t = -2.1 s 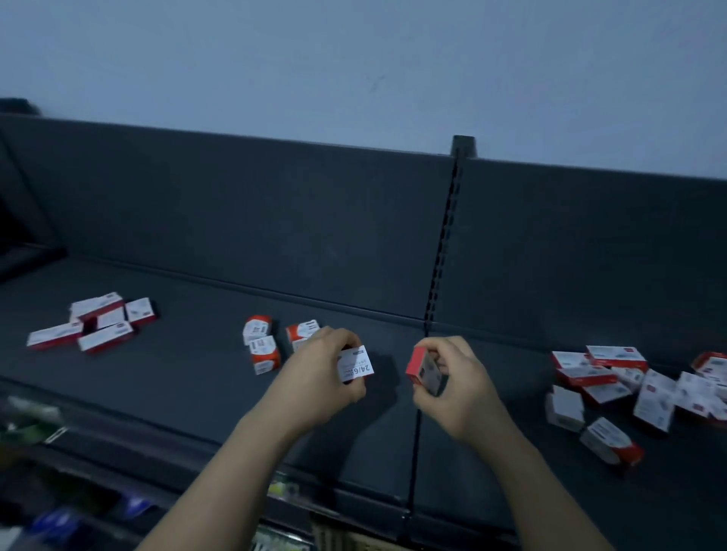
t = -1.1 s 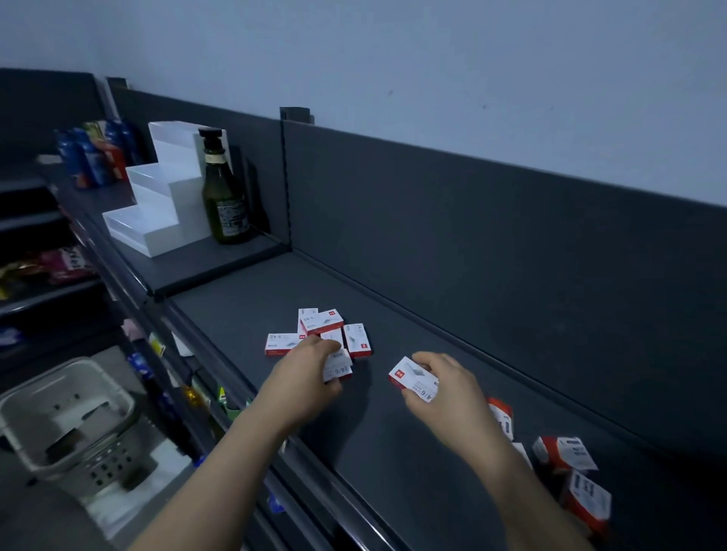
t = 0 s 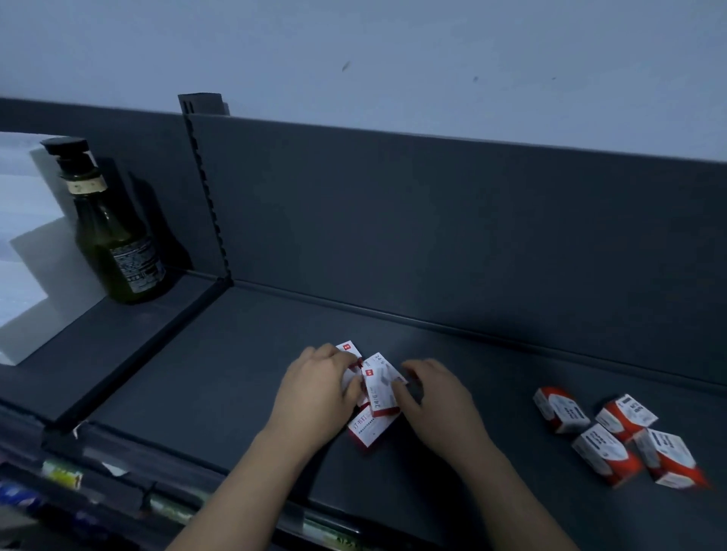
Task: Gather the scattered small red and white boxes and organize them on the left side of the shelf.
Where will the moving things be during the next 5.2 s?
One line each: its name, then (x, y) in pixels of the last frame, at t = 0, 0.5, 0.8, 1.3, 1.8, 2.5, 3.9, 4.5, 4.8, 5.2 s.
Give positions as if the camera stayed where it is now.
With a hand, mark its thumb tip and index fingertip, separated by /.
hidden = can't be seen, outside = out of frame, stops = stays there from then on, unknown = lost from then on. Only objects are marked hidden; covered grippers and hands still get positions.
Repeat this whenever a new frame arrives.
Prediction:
flat red and white staple box: (350, 381) (336, 392) stops
flat red and white staple box: outside outside outside outside outside outside outside (529, 530) (410, 449) (346, 367)
flat red and white staple box: outside outside outside outside outside outside outside (601, 482) (496, 415) (430, 380)
left hand: (359, 366)/(361, 351) (515, 423)/(507, 401) outside/(721, 476) outside outside outside outside (522, 532)/(494, 487) (406, 457)/(388, 427) (350, 368)/(325, 357)
right hand: (392, 376)/(396, 367) (570, 443)/(570, 413) outside outside outside outside outside (612, 528)/(594, 443) (499, 448)/(489, 384) (430, 407)/(426, 371)

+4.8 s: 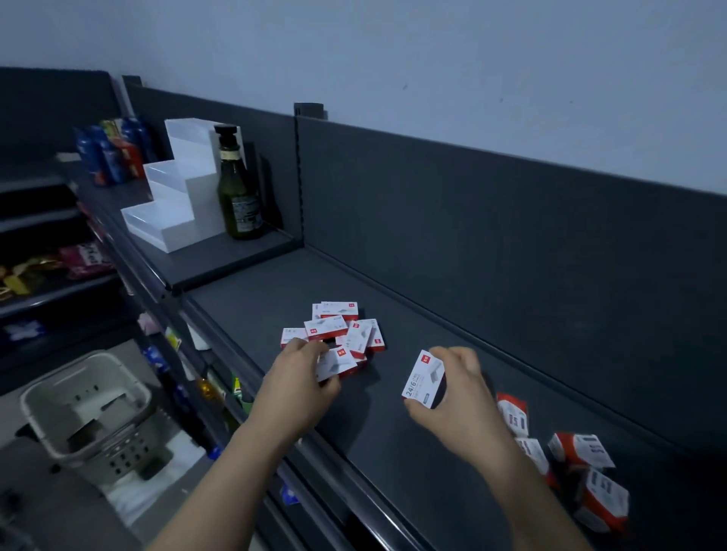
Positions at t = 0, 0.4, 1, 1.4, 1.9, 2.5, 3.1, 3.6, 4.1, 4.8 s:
flat red and white staple box: (335, 362) (334, 311) (338, 308) (346, 302) (333, 311) stops
flat red and white staple box: (424, 378) (390, 340) (350, 328) stops
left hand: (333, 369)/(333, 348) (336, 311)/(325, 299) (336, 303)/(333, 296) (344, 305)/(350, 304) (445, 379)/(454, 367) outside outside outside outside outside
right hand: (408, 397)/(424, 350) (376, 355)/(386, 329) (324, 332)/(346, 323) (362, 329)/(385, 309) (486, 447)/(501, 424) unknown

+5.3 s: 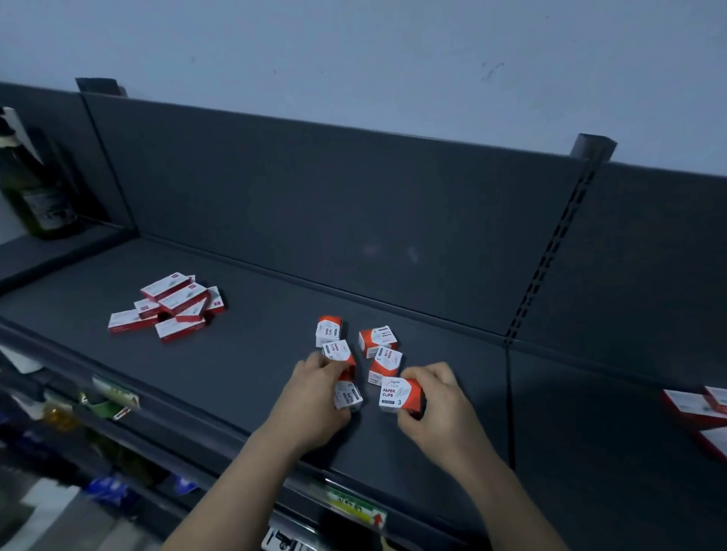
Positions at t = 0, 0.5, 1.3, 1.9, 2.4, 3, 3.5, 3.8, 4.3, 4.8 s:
orange and white paper clip box: (346, 394) (338, 370) stops
orange and white paper clip box: (401, 395) (377, 381) stops
orange and white paper clip box: outside outside outside outside outside outside outside outside (700, 516) (413, 431)
orange and white paper clip box: outside outside outside outside outside outside outside outside outside (503, 427)
left hand: (353, 402)/(355, 358) (348, 374)/(343, 344) (508, 400)/(511, 371) outside outside outside outside outside (714, 537)/(689, 474) (429, 446)/(406, 382)
right hand: (397, 408)/(396, 377) (372, 390)/(386, 364) (553, 457)/(567, 423) outside outside outside outside outside outside (508, 448)/(499, 408)

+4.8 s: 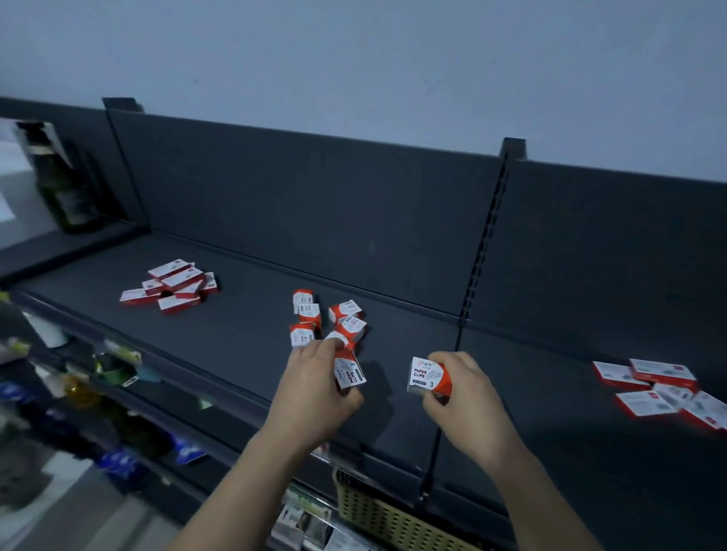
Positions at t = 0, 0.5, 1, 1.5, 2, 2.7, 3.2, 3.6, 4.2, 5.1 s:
orange and white paper clip box: (348, 369) (314, 318) (333, 312) (334, 314) stops
orange and white paper clip box: (429, 376) (383, 343) (385, 326) stops
flat red and white staple box: outside outside outside outside outside outside outside outside outside (624, 384)
flat red and white staple box: outside outside outside outside outside outside outside outside outside (707, 385)
left hand: (359, 381)/(346, 334) (321, 325)/(313, 300) (338, 311)/(336, 289) (341, 318)/(336, 292) (351, 305)/(360, 299) (543, 415)/(548, 403) outside outside outside (619, 401)/(619, 362)
right hand: (427, 388)/(423, 358) (384, 355)/(381, 332) (387, 332)/(387, 320) (377, 325)/(384, 314) (388, 327)/(406, 305) (620, 490)/(657, 467) outside outside outside (702, 404)/(693, 362)

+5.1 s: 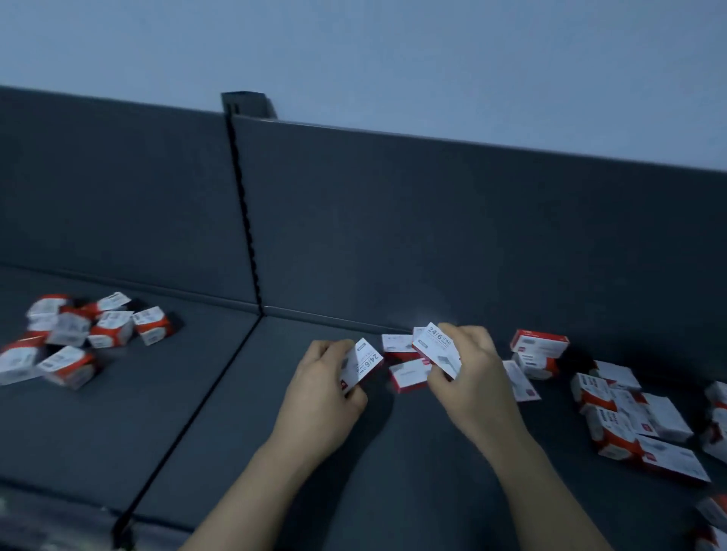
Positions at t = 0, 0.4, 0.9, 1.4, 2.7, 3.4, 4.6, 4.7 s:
flat red and white staple box: (360, 362) (156, 373) outside outside outside outside stops
flat red and white staple box: (438, 350) (229, 347) outside outside outside outside stops
left hand: (355, 381)/(362, 339) (126, 395)/(130, 342) outside outside outside outside (355, 350)/(370, 326) (371, 345)/(383, 325)
right hand: (437, 370)/(433, 328) (224, 364)/(224, 316) outside outside outside outside/(13, 310) (390, 421)/(421, 393) (408, 408)/(438, 381)

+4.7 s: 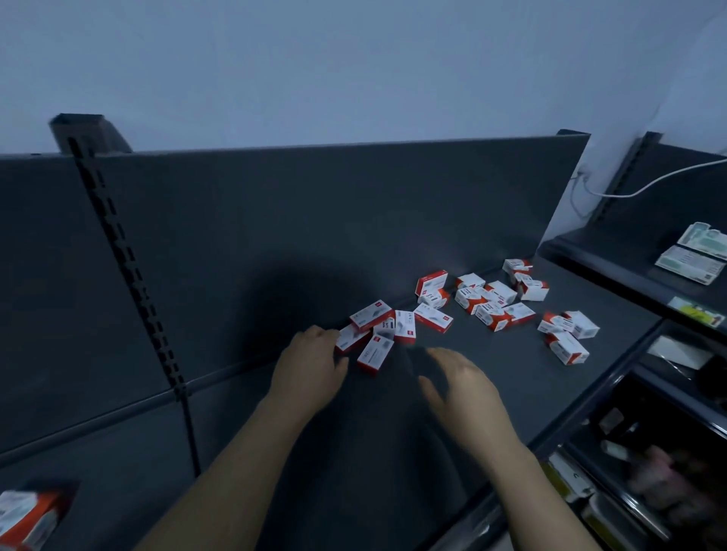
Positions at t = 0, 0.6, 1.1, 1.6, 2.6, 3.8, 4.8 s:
flat red and white staple box: (350, 337) (353, 339) (343, 352) (247, 414) hidden hidden hidden
flat red and white staple box: (371, 315) (374, 313) (367, 322) (304, 359) hidden hidden hidden
left hand: (348, 351)/(341, 328) (353, 348)/(346, 340) (337, 360)/(327, 341) (240, 428)/(219, 398) unknown
right hand: (420, 376)/(421, 343) (388, 321)/(382, 299) (374, 330)/(369, 316) (312, 371)/(305, 354) outside unknown

